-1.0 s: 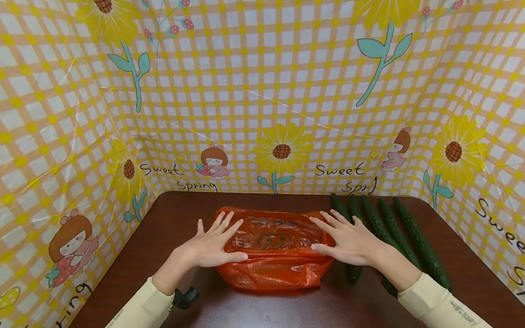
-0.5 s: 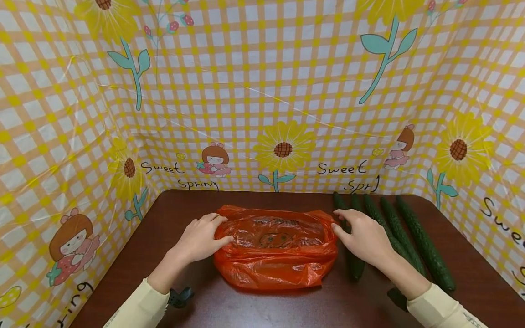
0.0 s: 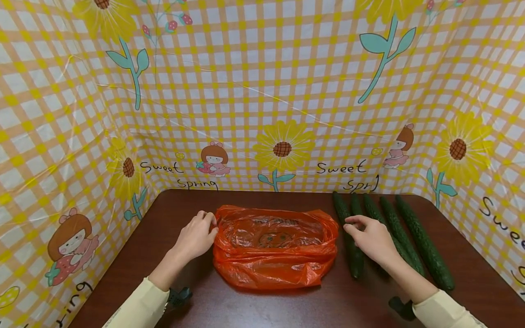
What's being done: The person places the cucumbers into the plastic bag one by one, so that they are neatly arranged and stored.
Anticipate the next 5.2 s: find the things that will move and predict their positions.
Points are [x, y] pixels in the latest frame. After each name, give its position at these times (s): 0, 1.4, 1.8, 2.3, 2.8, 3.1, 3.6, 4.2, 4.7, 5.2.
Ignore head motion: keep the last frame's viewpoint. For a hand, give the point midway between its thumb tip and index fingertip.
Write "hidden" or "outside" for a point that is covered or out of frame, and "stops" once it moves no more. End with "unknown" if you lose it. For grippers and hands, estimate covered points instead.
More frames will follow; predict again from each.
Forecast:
left hand: [233, 226] [247, 238] stops
right hand: [356, 221] [367, 231] [366, 231] [364, 237] stops

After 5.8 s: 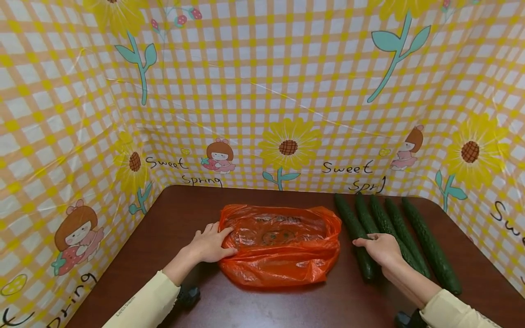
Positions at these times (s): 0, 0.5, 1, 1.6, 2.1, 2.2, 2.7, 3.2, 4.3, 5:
long dark green cucumber: [356, 233] [358, 229] [359, 219] [350, 212] [333, 210] [327, 208] [301, 214] [285, 217] [280, 223] [280, 225]
right hand: [368, 239] [370, 234] [373, 223] [367, 216] [350, 211] [346, 211] [323, 216] [308, 217] [305, 224] [313, 226]

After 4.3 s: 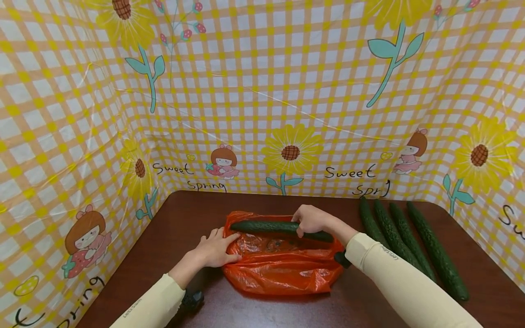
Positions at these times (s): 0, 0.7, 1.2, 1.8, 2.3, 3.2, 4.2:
right hand: [308, 228] [316, 231] [331, 235] [329, 234] [330, 235] [329, 250] [326, 229]

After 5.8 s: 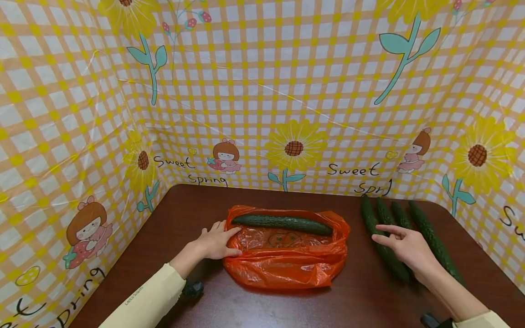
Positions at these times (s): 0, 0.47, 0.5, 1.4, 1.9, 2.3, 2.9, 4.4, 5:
right hand: [385, 229] [394, 235] [395, 235] [392, 238] [387, 238] [385, 238] [385, 244] [376, 243] [382, 247]

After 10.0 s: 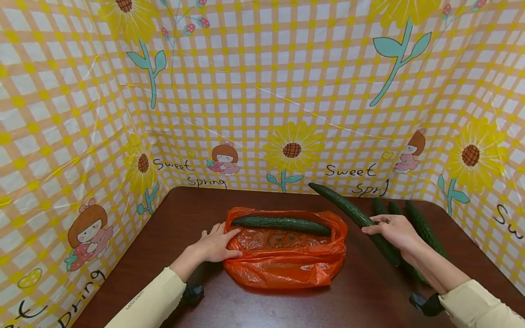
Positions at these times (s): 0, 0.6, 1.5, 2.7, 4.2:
slightly curved dark green cucumber: [364, 220] [350, 215] [325, 212] [288, 223] [282, 231]
right hand: [377, 222] [365, 219] [342, 215] [310, 224] [309, 237]

